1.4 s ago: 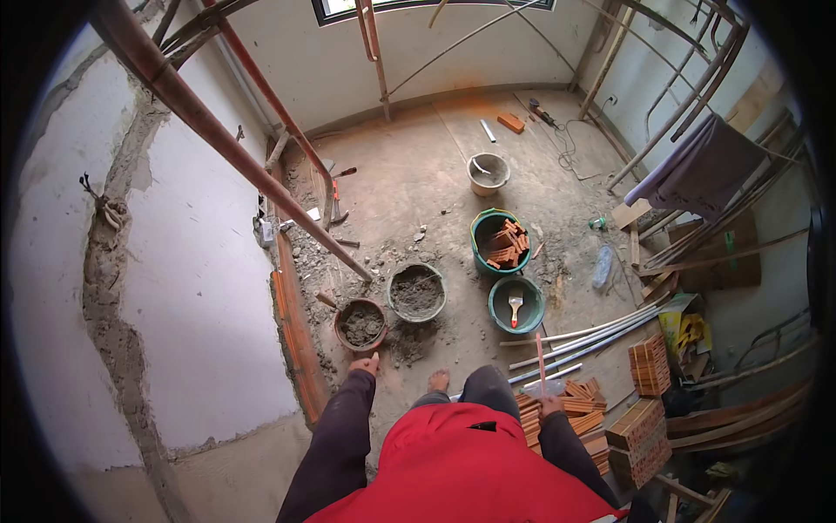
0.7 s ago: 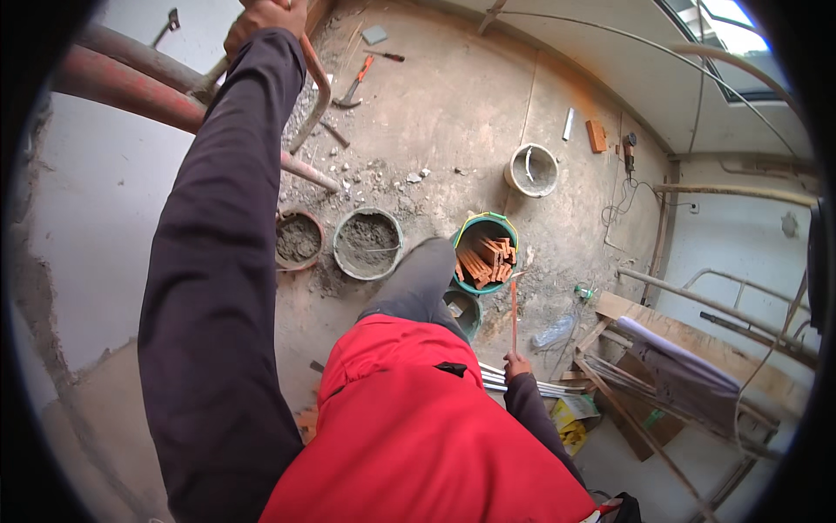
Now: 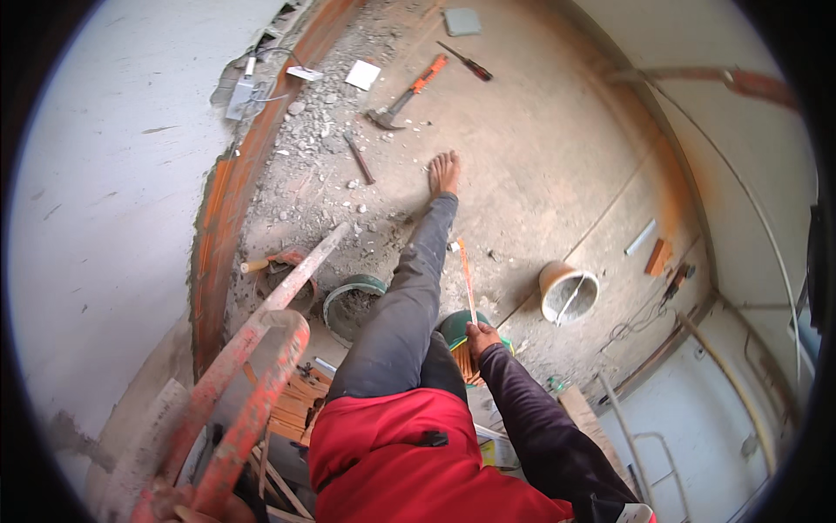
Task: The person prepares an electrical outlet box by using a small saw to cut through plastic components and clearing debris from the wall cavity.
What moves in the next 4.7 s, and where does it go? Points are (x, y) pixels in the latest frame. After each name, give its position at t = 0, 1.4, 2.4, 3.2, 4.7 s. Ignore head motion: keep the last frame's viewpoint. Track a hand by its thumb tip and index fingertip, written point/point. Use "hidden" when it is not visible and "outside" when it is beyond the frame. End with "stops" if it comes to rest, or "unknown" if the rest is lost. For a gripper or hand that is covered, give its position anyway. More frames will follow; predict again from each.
orange hacksaw blade: (468, 284) (373, 44) (286, 48) (284, 25) (247, 26)
left hand: (357, 310)/(322, 295) (377, 147)/(346, 171) (255, 73)/(246, 76) (245, 70)/(246, 70) (248, 78)/(247, 58)
right hand: (465, 321)/(462, 332) (402, 62)/(421, 77) (324, 57)/(340, 58) (324, 33)/(337, 36) (287, 22)/(290, 25)

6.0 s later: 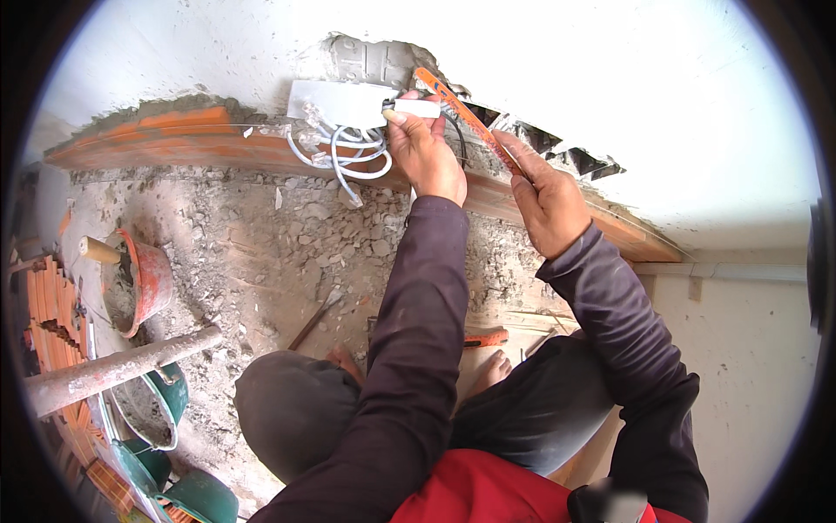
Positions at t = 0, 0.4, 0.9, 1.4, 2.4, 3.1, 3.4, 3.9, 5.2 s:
orange hacksaw blade: (473, 123) (476, 118) (458, 108) (456, 108) (455, 106) (466, 100) (469, 106) (468, 105) (440, 101)
short white plastic conduit: (417, 109) (427, 98) (426, 93) (425, 92) (427, 90) (425, 90) (424, 88) (443, 93) (407, 88)
gray electrical outlet box with cables: (342, 103) (348, 85) (351, 78) (350, 72) (350, 72) (349, 73) (347, 72) (372, 75) (348, 71)
left hand: (385, 111)/(413, 93) (397, 91)/(433, 92) (404, 84)/(435, 81) (401, 81)/(427, 75) (398, 81)/(435, 75) (398, 83)/(436, 77) (397, 81)/(434, 76) (410, 85)/(441, 83) (398, 83)/(419, 78)
right hand: (523, 182)/(502, 141) (521, 171)/(508, 144) (503, 156)/(485, 122) (499, 157)/(483, 122) (495, 173)/(476, 131) (502, 167)/(482, 132) (508, 162)/(491, 132) (507, 149)/(484, 106) (481, 165)/(465, 110)

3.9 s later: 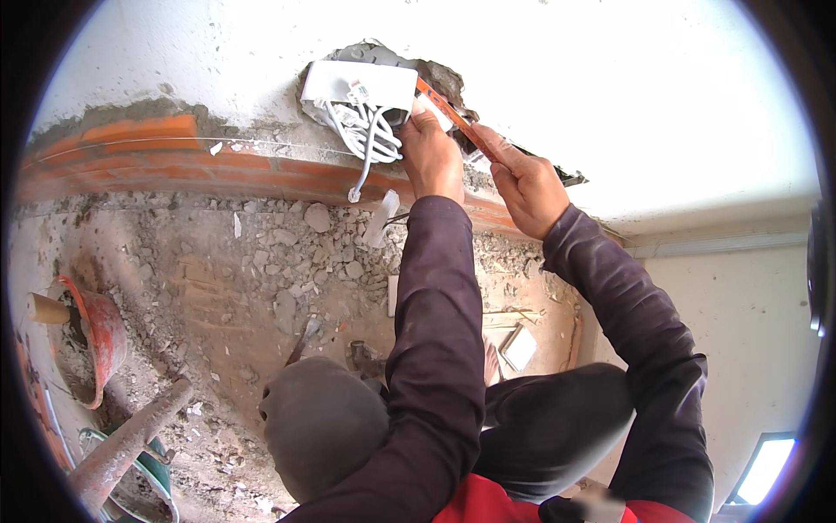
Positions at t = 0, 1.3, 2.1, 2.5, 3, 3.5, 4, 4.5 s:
orange hacksaw blade: (464, 126) (441, 121) (436, 127) (460, 136) (458, 149) (455, 148) (448, 142) (446, 130)
short white plastic conduit: (434, 111) (404, 105) stops
gray electrical outlet box with cables: (359, 88) (351, 82) stops
left hand: (404, 101)/(428, 100) (398, 99)/(413, 95) (397, 96)/(414, 95) (403, 97)/(413, 95) (396, 99)/(410, 97) (389, 93)/(400, 95) (396, 95)/(408, 98) (394, 94)/(407, 97)
right hand: (500, 167)/(480, 127) (472, 183)/(464, 130) (459, 189)/(457, 139) (491, 195)/(461, 177) (494, 206)/(467, 193) (487, 198)/(465, 190) (478, 194)/(471, 164) (473, 194)/(470, 149)

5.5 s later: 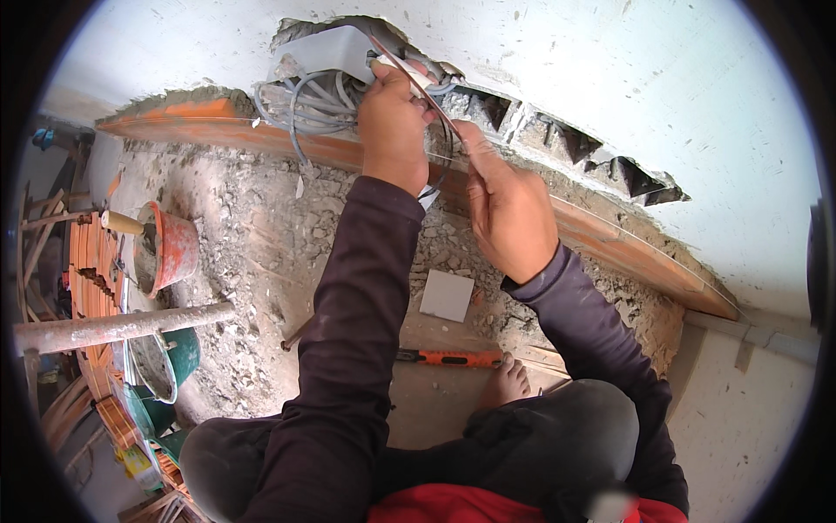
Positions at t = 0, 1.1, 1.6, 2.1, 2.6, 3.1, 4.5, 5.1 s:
orange hacksaw blade: (428, 97) (421, 89) (428, 91) (433, 101) (645, 276) (576, 327) (433, 81) (578, 214)
right hand: (474, 180)/(464, 125) (461, 133)/(457, 154) (466, 136)/(462, 159) (470, 138)/(468, 164) (647, 290)/(622, 265) (583, 355)/(574, 356) (485, 147)/(460, 91) (592, 213)/(584, 202)

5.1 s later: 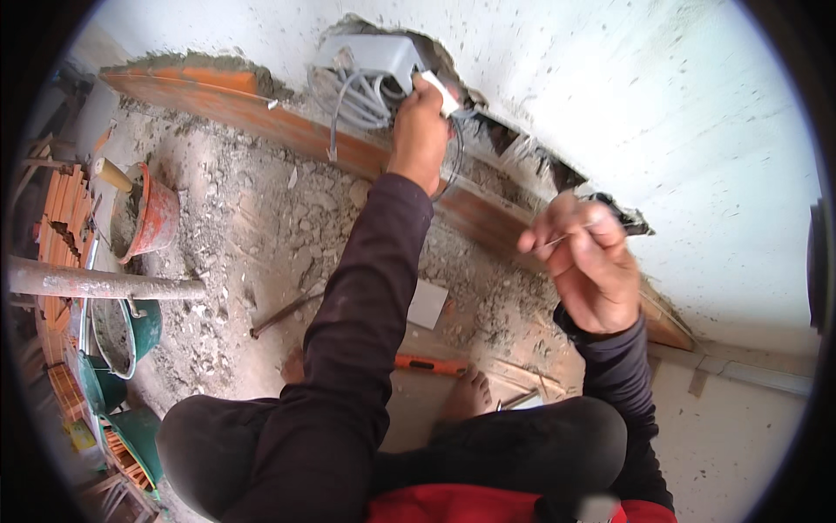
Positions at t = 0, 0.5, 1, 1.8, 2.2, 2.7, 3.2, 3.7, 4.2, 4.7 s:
orange hacksaw blade: (568, 235) (521, 221) (514, 250) (610, 262) (568, 263) (501, 157) (471, 123) (468, 125) (465, 125) (470, 112)
gray electrical outlet box with cables: (368, 58) (366, 71) (372, 71) (372, 71) (368, 67) (368, 79) (377, 58) stops
left hand: (423, 79)/(452, 92) (426, 99)/(446, 108) (497, 142)/(487, 123) (413, 110)/(410, 101) (418, 99)/(428, 95) (426, 104)/(439, 98) (420, 84)/(446, 91) (430, 89)/(453, 88) (434, 89)/(455, 91) (430, 79)/(463, 96)
right hand: (579, 236)/(575, 227) (534, 253)/(519, 254) (534, 274)/(515, 282) (570, 272)/(557, 272) (578, 297)/(576, 294) (536, 227)/(530, 176) (501, 186)/(495, 137) (495, 201)/(492, 137) (491, 208)/(488, 142) (508, 204)/(496, 137)

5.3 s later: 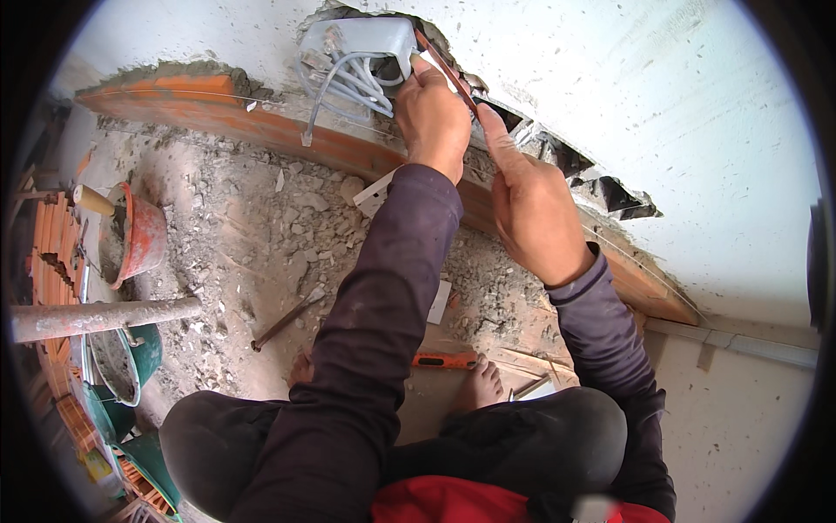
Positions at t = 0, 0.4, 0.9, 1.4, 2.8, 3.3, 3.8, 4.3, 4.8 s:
right hand: (508, 179)/(491, 106) (499, 161)/(480, 92) (497, 181)/(491, 116) (497, 172)/(483, 109) (483, 163)/(472, 96) (492, 173)/(480, 105) (487, 146)/(481, 106) (481, 145)/(489, 149) (473, 136)/(480, 131)

